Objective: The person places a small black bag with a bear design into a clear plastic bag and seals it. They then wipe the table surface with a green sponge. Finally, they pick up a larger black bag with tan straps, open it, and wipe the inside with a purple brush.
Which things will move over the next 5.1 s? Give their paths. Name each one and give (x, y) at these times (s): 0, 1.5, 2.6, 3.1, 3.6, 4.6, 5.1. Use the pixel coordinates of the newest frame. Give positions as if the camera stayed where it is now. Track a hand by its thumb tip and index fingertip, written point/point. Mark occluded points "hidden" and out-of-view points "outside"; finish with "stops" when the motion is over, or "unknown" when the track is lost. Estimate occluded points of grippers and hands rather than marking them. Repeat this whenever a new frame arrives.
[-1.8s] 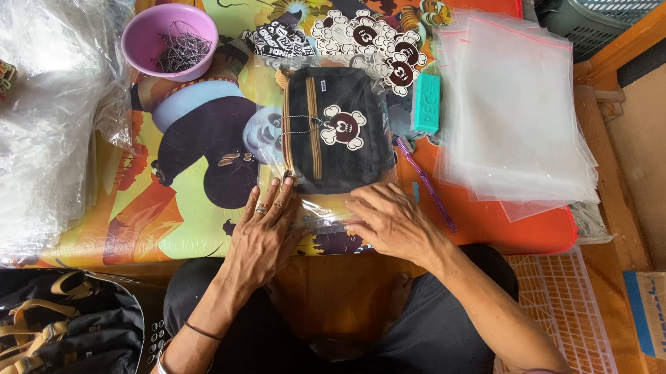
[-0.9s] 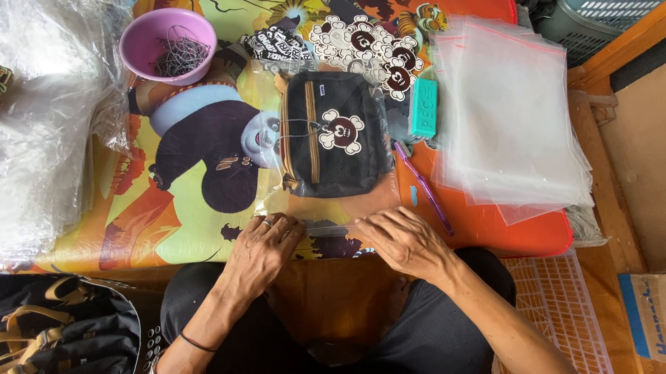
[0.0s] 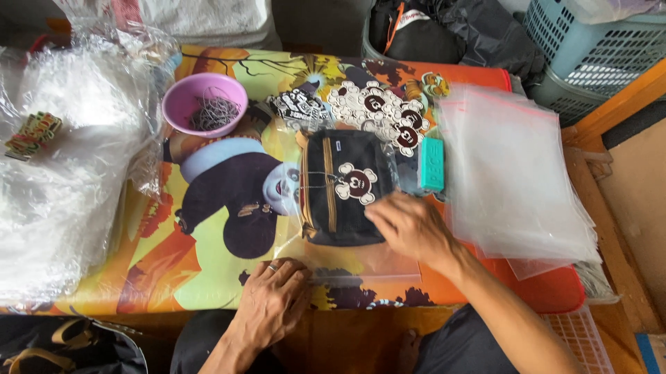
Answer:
white NAWRI sticker: hidden (297, 100) (312, 82) (357, 172) (352, 184) (343, 207) (346, 213)
left hand: (312, 284)/(311, 275) (294, 112)/(293, 95) (308, 86)/(304, 81) (340, 192)/(338, 187) (344, 221)/(352, 206) (341, 219)/(343, 200) (342, 227)/(347, 204)
right hand: (370, 212)/(369, 214) (301, 106)/(300, 101) (314, 82)/(319, 65) (368, 156)/(367, 150) (338, 277)/(336, 223) (421, 219)/(420, 219) (418, 173)/(439, 159)

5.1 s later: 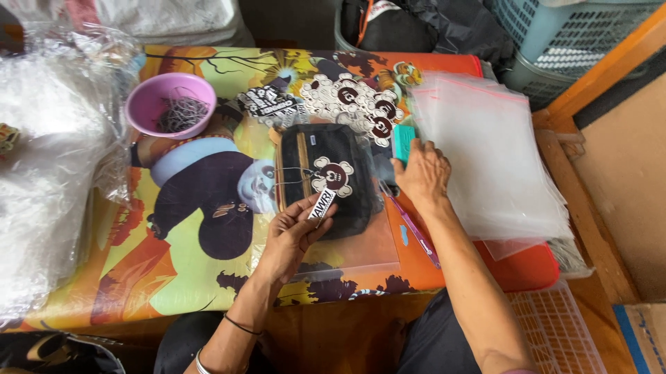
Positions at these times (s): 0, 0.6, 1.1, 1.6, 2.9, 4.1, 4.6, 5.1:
white NAWRI sticker: (322, 206) (313, 211) (306, 216) (311, 206) (318, 211) (309, 211) (323, 210) (340, 215)
green sponge block: (403, 143) (329, 206) (332, 205) (346, 240) (343, 193) (405, 166) stops
left hand: (319, 220)/(323, 197) (309, 218)/(305, 187) (299, 217)/(306, 186) (309, 205)/(311, 196) (317, 224)/(320, 195) (308, 209)/(312, 201) (310, 206)/(323, 201) (333, 228)/(325, 211)
right hand: (394, 162)/(414, 147) (348, 224)/(332, 205) (348, 225)/(336, 204) (362, 257)/(348, 234) (357, 215)/(355, 194) (401, 178)/(418, 168) (341, 217)/(335, 217) (360, 199)/(347, 195)

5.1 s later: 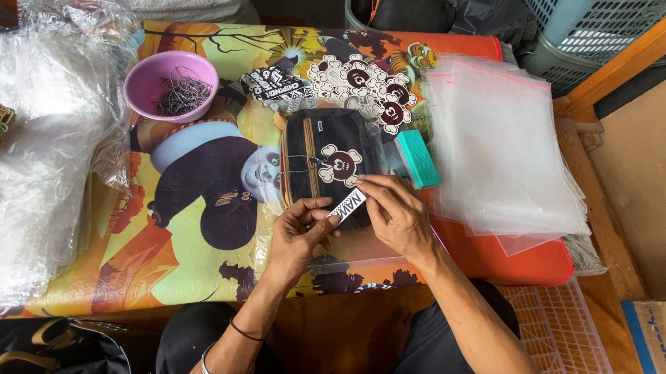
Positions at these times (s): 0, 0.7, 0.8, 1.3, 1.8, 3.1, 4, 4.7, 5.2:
white NAWRI sticker: (347, 207) (363, 186) (368, 182) (370, 180) (370, 183) (379, 235) (316, 213) (307, 168) (301, 163)
left hand: (338, 220)/(331, 201) (318, 260)/(313, 223) (311, 269)/(307, 229) (325, 274)/(326, 263) (328, 265)/(325, 264) (325, 246)/(326, 244) (322, 239)/(327, 227) (334, 249)/(334, 239) (336, 248)/(334, 237)
right hand: (368, 190)/(354, 186) (377, 198)/(377, 191) (373, 206)/(378, 188) (382, 192)/(378, 187) (382, 193)/(380, 191) (389, 252)/(386, 247) (336, 244)/(323, 239) (313, 198)/(300, 179) (298, 197)/(299, 171)

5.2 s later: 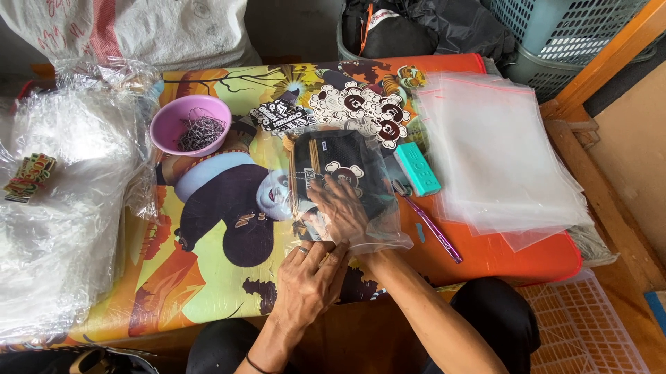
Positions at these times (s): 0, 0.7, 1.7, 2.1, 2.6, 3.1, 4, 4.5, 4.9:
clear plastic bag: (343, 189) (344, 191) (339, 200) stops
left hand: (349, 252)/(347, 241) (349, 251)/(348, 243) (340, 249)/(338, 213) (339, 266)/(335, 223) (332, 294)/(338, 272) (324, 290)/(329, 281) (361, 272)/(361, 268) stops
right hand: (309, 215)/(309, 191) (293, 225)/(304, 195) (356, 243)/(344, 212) (376, 253)/(367, 216) (388, 281)/(379, 268) (418, 267)/(408, 264) (419, 263)/(399, 252) (417, 260)/(397, 251) (410, 254)/(408, 258)

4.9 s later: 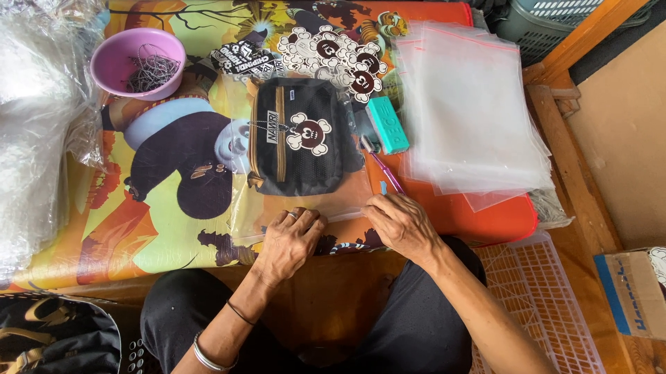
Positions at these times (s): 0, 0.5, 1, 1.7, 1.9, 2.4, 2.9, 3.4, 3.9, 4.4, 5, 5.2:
left hand: (318, 226)/(322, 226) (319, 226)/(323, 226) (320, 226)/(322, 227) (270, 231)/(277, 230) (248, 238)/(255, 237) (246, 242)/(253, 239) (248, 241)/(254, 243) (241, 242)/(252, 242) (234, 241)/(247, 240) (244, 242)/(246, 227) (305, 234)/(309, 231) (309, 233)/(312, 230)
right hand: (370, 211)/(367, 215) (367, 212)/(368, 219) (350, 215)/(347, 222) (351, 213)/(348, 219) (356, 210)/(353, 216) (352, 214)/(348, 217) (285, 231)/(286, 234) (279, 231)/(282, 239) (316, 224)/(316, 232) (335, 216)/(331, 226) (332, 223)/(328, 229) (333, 224)/(332, 233)

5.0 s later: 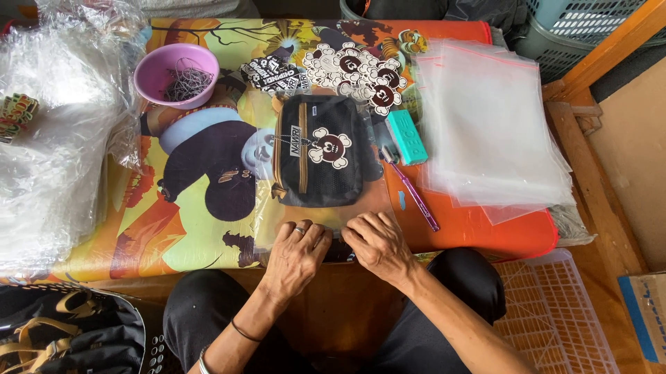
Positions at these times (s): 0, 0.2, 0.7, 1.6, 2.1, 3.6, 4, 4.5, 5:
clear plastic bag: (324, 168) (325, 168) (324, 168) (326, 169) (325, 172) (337, 181) (336, 183) (329, 178) (329, 184)
green sponge block: (406, 137) (406, 137) (406, 137) (406, 137) (406, 137) (336, 180) (351, 183) (305, 233) (389, 208)
left hand: (324, 239)/(328, 236) (328, 238)/(331, 235) (332, 235)/(333, 235) (295, 248)/(300, 234) (321, 286)/(305, 231) (305, 214)/(309, 177) (312, 225)/(294, 177) (294, 279)/(272, 235) (304, 264)/(285, 230)
right hand: (350, 229)/(346, 235) (351, 230)/(350, 239) (373, 229)/(369, 235) (397, 231)/(389, 234) (349, 274)/(358, 221) (351, 201)/(335, 179) (370, 204)/(353, 180) (341, 243)/(311, 229) (406, 230)/(391, 204)

